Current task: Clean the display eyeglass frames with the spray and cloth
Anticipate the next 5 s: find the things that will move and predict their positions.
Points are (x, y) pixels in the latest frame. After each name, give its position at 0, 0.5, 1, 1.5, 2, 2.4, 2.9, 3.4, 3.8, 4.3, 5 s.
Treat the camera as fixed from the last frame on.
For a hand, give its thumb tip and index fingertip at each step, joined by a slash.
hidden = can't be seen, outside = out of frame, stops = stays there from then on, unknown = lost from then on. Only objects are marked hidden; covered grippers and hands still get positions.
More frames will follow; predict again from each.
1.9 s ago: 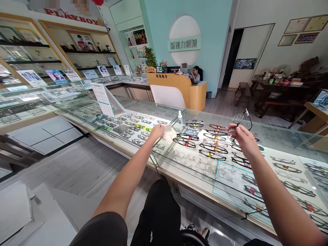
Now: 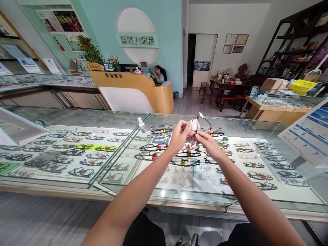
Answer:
cream cleaning cloth: (193, 127) (195, 128) (194, 131) (193, 132) (191, 131) (193, 129) (188, 134) (190, 131) (195, 145) (201, 141) (196, 145)
black eyeglasses with red tag: (197, 130) (195, 129) (193, 129) (191, 130) (192, 129) (192, 131) (191, 131) (206, 127) (203, 127) stops
left hand: (193, 126)/(189, 129) (194, 127)/(190, 125) (197, 132)/(194, 130) (189, 123)/(189, 132) (196, 130)/(191, 130) (191, 126)/(192, 127) (188, 122)/(189, 131) (188, 121)/(192, 127) (200, 133)/(199, 143) (204, 143)/(205, 139) (198, 130)/(200, 137)
right hand: (195, 135)/(189, 139) (194, 137)/(187, 141) (194, 139)/(188, 143) (195, 138)/(188, 145) (194, 138)/(187, 147) (197, 136)/(190, 143) (192, 140)/(184, 148) (208, 128)/(200, 130) (204, 131)/(195, 130) (205, 128)/(197, 130) (201, 131)/(191, 130)

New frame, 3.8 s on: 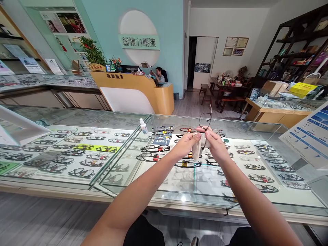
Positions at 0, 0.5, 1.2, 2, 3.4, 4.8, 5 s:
cream cleaning cloth: (197, 146) (203, 143) (198, 147) (200, 147) (199, 148) (126, 149) (124, 150)
black eyeglasses with red tag: (206, 128) (206, 128) (205, 128) (206, 129) (207, 129) (206, 135) (206, 136)
left hand: (203, 134)/(201, 144) (207, 144)/(207, 140) (200, 131)/(202, 138) (207, 138)/(205, 133) (201, 131)/(204, 138) (129, 149)/(128, 146) (152, 137)/(151, 130)
right hand: (206, 132)/(197, 132) (207, 130)/(199, 132) (203, 133)/(194, 131) (205, 131)/(195, 128) (205, 133)/(197, 131) (210, 133)/(205, 142) (209, 133)/(205, 144)

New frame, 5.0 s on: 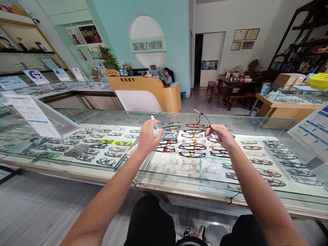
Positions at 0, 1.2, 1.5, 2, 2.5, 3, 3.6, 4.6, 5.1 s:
cream cleaning cloth: (140, 141) (134, 149) stops
black eyeglasses with red tag: (208, 127) (205, 125) (207, 82) (201, 83) stops
left hand: (162, 129)/(160, 123) (205, 129)/(200, 111) (202, 88)/(185, 69) (197, 87)/(180, 76) (197, 88)/(183, 76) (198, 90)/(183, 80) (198, 90)/(182, 81) (196, 89)/(184, 81) (198, 89)/(183, 78)
right hand: (210, 125)/(207, 135) (210, 121)/(207, 133) (227, 85)/(232, 71) (213, 90)/(224, 81) (217, 90)/(227, 81) (216, 90)/(226, 82) (216, 90)/(225, 81) (217, 88)/(225, 78) (217, 91)/(221, 83)

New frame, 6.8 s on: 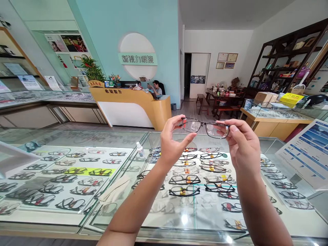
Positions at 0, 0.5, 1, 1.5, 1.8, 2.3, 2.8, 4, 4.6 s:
black eyeglasses with red tag: (204, 127) (202, 130) (206, 135) (206, 140) (209, 142) (217, 188) (214, 218) (179, 177) (162, 165)
left hand: (196, 134)/(185, 118) (196, 134)/(183, 120) (204, 141)/(193, 124) (203, 143)/(193, 123) (202, 147)/(192, 128) (198, 172)/(180, 149) (185, 178)/(170, 149) (168, 162)/(161, 146) (165, 156)/(165, 157)
right hand: (231, 126)/(224, 124) (219, 128)/(215, 125) (210, 134)/(208, 137) (207, 137)/(206, 141) (209, 139)/(208, 144) (208, 157)/(210, 165) (202, 170)/(207, 183) (201, 170)/(194, 159) (183, 176)/(184, 163)

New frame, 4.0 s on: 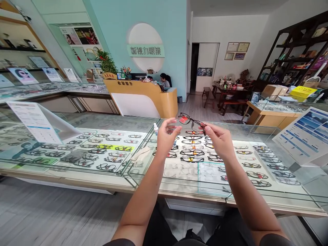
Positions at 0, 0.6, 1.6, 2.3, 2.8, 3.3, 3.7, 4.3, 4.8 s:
black eyeglasses with red tag: (192, 122) (179, 127) (174, 134) (174, 129) stops
dark eyeglasses with white tag: hidden hidden hidden hidden (171, 134) (193, 122) (197, 130) stops
left hand: (182, 127)/(176, 119) (178, 127)/(177, 130) (168, 141)/(170, 142) (169, 137)/(170, 137) (170, 133)/(170, 135) (192, 124)/(191, 127) (196, 130)/(196, 132) (199, 133)/(198, 137) (198, 132)/(198, 135)
right hand: (205, 127)/(200, 124) (191, 141)/(191, 134) (199, 136)/(199, 134) (199, 136)/(199, 135) (199, 136)/(199, 135) (204, 130)/(203, 129) (205, 131)/(203, 132) (202, 136)/(202, 131) (203, 136)/(201, 133)

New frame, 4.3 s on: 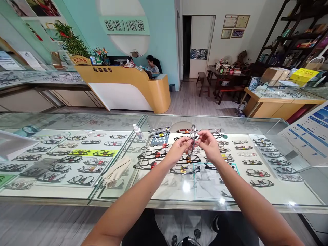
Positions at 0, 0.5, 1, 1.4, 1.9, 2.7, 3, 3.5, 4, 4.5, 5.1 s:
dark eyeglasses with white tag: (192, 141) (191, 138) (191, 138) (190, 138) (189, 136) (194, 135) (196, 137) (192, 134) (192, 136) (189, 135) (189, 136)
left hand: (193, 140)/(192, 143) (192, 139)/(192, 141) (192, 139)/(191, 141) (191, 139)/(190, 140) (187, 136)/(187, 138) (190, 140)/(191, 142) (194, 143)/(193, 144) (188, 136)/(187, 140) (188, 139)/(186, 142) (183, 135)/(184, 138) (187, 138)/(185, 140)
right hand: (197, 143)/(198, 135) (199, 142)/(196, 138) (198, 141)/(197, 141) (193, 143)/(193, 143) (195, 141)/(194, 141) (200, 137)/(199, 137) (193, 141)/(199, 135) (200, 145)/(198, 137) (203, 139)/(201, 139) (197, 158)/(190, 145) (189, 156)/(186, 143)

